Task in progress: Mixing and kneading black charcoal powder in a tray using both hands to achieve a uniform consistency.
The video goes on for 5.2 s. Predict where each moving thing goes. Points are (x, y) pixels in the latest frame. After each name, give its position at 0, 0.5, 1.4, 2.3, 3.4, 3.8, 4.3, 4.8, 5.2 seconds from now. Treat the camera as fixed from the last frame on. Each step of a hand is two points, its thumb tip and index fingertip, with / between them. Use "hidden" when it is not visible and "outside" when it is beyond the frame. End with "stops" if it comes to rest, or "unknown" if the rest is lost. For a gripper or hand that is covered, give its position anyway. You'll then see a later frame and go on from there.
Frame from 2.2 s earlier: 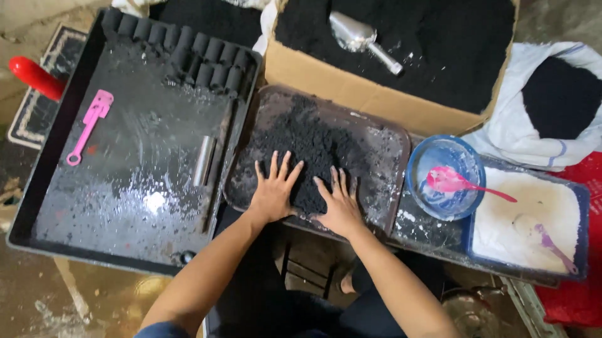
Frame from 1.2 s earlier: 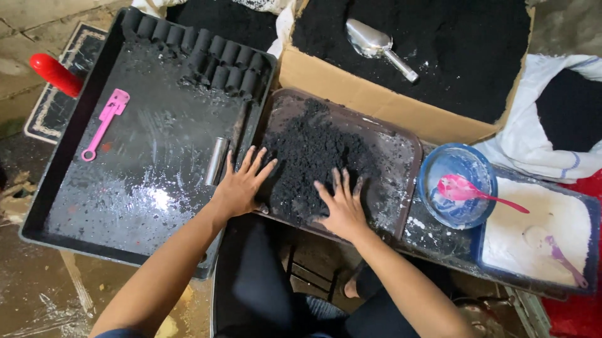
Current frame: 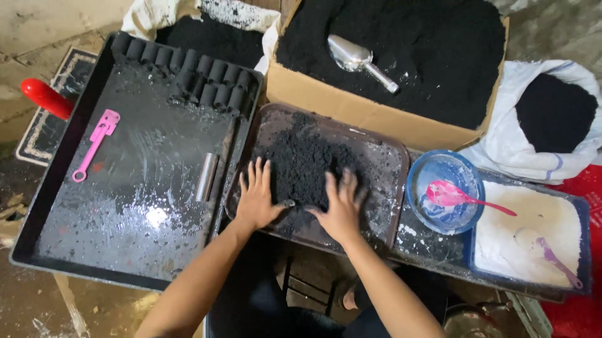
damp black charcoal powder mixture: (304, 169) (315, 172) (316, 171) (308, 180) (309, 181) (305, 178) (304, 181) (305, 167) (307, 163)
left hand: (291, 208)/(269, 162) (298, 158)/(283, 138) (306, 129)/(306, 110) (291, 149)/(291, 136) (307, 151)/(311, 140) (299, 160)/(296, 143) (269, 235)/(269, 176) (294, 208)/(291, 158) (300, 212)/(294, 161)
right hand: (305, 209)/(328, 171) (339, 169)/(353, 156) (346, 146)/(347, 133) (318, 147)/(312, 137) (314, 182)/(318, 151) (310, 173)/(324, 150) (336, 242)/(340, 199) (312, 206)/(315, 167) (308, 205)/(319, 162)

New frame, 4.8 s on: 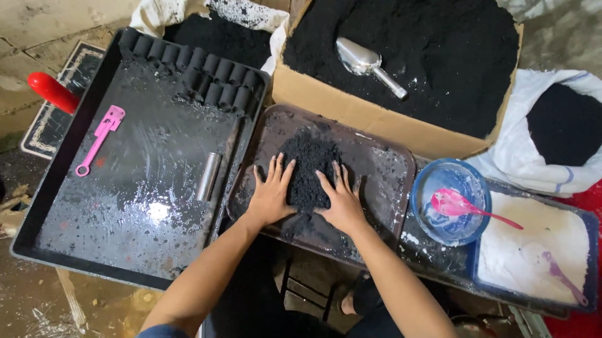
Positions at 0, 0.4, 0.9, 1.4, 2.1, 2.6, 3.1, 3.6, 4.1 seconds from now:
left hand: (295, 212)/(294, 161) (301, 217)/(297, 165) (308, 197)/(305, 154) (305, 170)/(296, 147) (302, 156)/(305, 141) (242, 194)/(240, 167) (193, 173)/(194, 152) (185, 188)/(183, 167) (197, 193)/(196, 173)
right hand: (314, 210)/(318, 171) (309, 210)/(323, 166) (306, 187)/(308, 161) (312, 170)/(318, 149) (320, 186)/(335, 164) (332, 230)/(332, 208) (249, 220)/(243, 200) (235, 211)/(233, 190) (237, 203)/(237, 182)

